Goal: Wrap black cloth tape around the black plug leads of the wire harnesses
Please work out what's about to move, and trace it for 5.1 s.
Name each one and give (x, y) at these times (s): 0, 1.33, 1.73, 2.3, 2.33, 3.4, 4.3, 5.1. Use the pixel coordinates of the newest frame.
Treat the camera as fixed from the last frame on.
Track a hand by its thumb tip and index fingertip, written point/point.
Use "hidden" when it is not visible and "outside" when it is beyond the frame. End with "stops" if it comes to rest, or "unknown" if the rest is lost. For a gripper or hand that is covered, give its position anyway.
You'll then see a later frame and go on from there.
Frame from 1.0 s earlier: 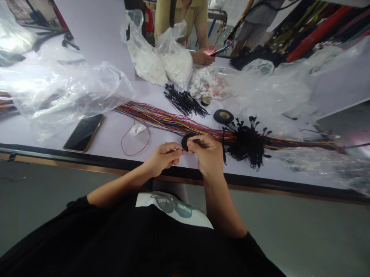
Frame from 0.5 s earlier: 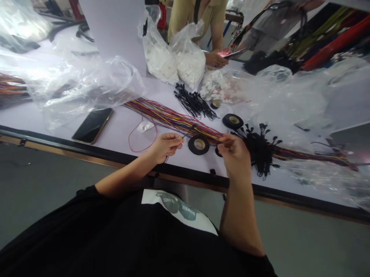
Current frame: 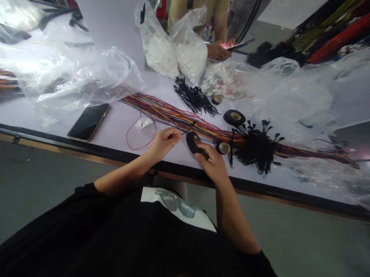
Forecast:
black cloth tape roll: (194, 143) (199, 132) (199, 160) (196, 128) (196, 128) (187, 135) (186, 165) (188, 134)
black plug lead: (183, 133) (192, 149) (202, 143) (198, 142) (198, 142) (199, 146) (205, 148) (203, 150)
left hand: (182, 135)/(182, 138) (193, 147)/(185, 149) unknown
right hand: (194, 153)/(193, 146) (194, 145)/(188, 139) (203, 143)/(198, 146) (199, 140)/(199, 143) (198, 140)/(198, 143) (189, 145)/(190, 143) (198, 142)/(199, 150) (197, 145)/(198, 150)

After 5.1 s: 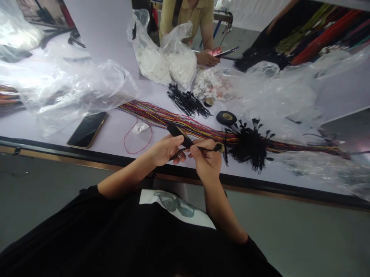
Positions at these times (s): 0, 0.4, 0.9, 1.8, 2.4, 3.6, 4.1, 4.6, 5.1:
black cloth tape roll: (179, 134) (189, 157) (187, 134) (183, 140) (178, 140) (185, 135) (178, 137) (188, 151) (186, 144)
black plug lead: (196, 149) (199, 146) (202, 146) (199, 150) (204, 151) (208, 152) (209, 153) (211, 153) (207, 149)
left hand: (186, 136)/(189, 143) (189, 171)/(191, 149) (188, 144)/(184, 137) (185, 149)/(183, 151) (183, 143)/(181, 148) (180, 140)/(175, 134) (187, 144)/(186, 141) (190, 156)/(186, 151) (186, 148)/(185, 151)
right hand: (190, 145)/(192, 149) (196, 144)/(200, 147) (194, 144)/(194, 147) (189, 147)/(189, 148) (191, 144)/(193, 150) (194, 143)/(195, 147) (193, 148)/(193, 155) (194, 147)/(199, 154) (189, 146)/(192, 145)

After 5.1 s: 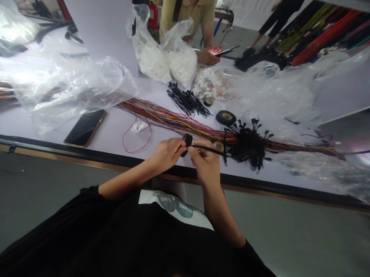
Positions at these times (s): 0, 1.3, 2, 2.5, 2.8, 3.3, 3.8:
black cloth tape roll: (186, 144) (181, 150) (185, 148) (190, 151) (185, 146) (186, 150) (186, 144)
black plug lead: (207, 149) (213, 150) (209, 148) (188, 133) (172, 136) (175, 137) (172, 133)
left hand: (186, 148)/(185, 150) (182, 175)/(187, 154) (186, 147)/(188, 148) (182, 146)/(181, 148) (179, 153)/(177, 151) (176, 155)/(173, 159) (171, 150)/(172, 154)
right hand: (189, 146)/(191, 145) (195, 146)/(195, 153) (190, 144)/(195, 151) (182, 150)/(179, 145) (180, 151)/(176, 145) (179, 155)/(176, 148) (175, 148)/(173, 141)

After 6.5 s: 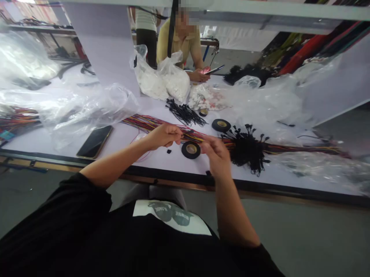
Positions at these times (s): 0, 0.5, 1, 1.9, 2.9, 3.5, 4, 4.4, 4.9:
black cloth tape roll: (191, 149) (191, 149) (188, 148) (176, 161) (179, 176) (163, 167) (147, 167) (162, 172) (148, 162)
black plug lead: (180, 137) (178, 159) (166, 150) (162, 156) (169, 165) (163, 169) (161, 175) (162, 169) (158, 174)
left hand: (180, 137)/(182, 137) (175, 162)/(174, 163) (166, 152)/(164, 154) (167, 161)/(165, 164) (165, 174)/(163, 170) (161, 171)/(157, 168) (162, 168)/(158, 169) (161, 172)/(159, 170) (154, 162)/(160, 165)

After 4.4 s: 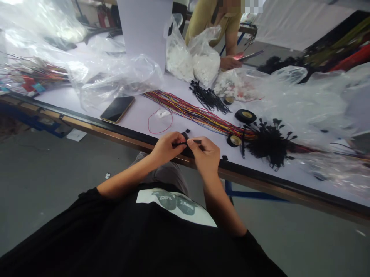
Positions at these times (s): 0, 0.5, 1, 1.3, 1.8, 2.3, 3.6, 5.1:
black cloth tape roll: (186, 145) (176, 131) (185, 135) (184, 132) (175, 139) (181, 134) (182, 132) (180, 132)
black plug lead: (185, 143) (180, 147) (188, 144) (190, 143) (197, 140) (193, 144) (198, 142) (203, 141)
left hand: (183, 146)/(182, 144) (182, 132)/(183, 139) (185, 151)/(181, 140) (187, 145)/(184, 145) (187, 158)/(186, 146) (184, 144)/(180, 144) (185, 143)/(181, 138) (186, 137)/(182, 135)
right hand: (188, 139)/(187, 142) (187, 138)/(189, 143) (189, 140)/(192, 145) (188, 139)/(187, 143) (195, 134)/(194, 140) (185, 140)/(185, 141) (187, 139)/(186, 141) (192, 138)/(192, 141)

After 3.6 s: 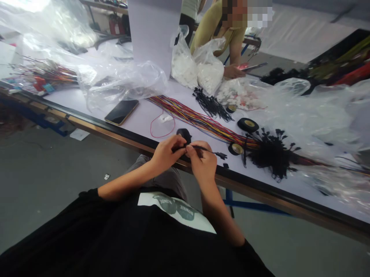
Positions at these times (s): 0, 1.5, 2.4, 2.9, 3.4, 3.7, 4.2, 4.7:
black cloth tape roll: (183, 138) (181, 137) (191, 144) (185, 135) (180, 139) (181, 150) (186, 147) (180, 138)
black plug lead: (198, 148) (204, 148) (207, 148) (206, 148) (205, 149) (210, 146) (208, 149) (207, 149)
left hand: (186, 149)/(182, 144) (187, 142)/(184, 140) (187, 153)/(185, 152) (180, 148)/(184, 148) (186, 147)/(186, 143) (189, 169)/(186, 141) (186, 151)/(183, 150) (183, 138)/(184, 141)
right hand: (188, 145)/(187, 147) (193, 144)/(193, 147) (194, 144)/(198, 151) (193, 144)/(194, 148) (191, 145)/(192, 150) (197, 142)/(201, 148) (191, 144)/(194, 149) (191, 146)/(193, 148)

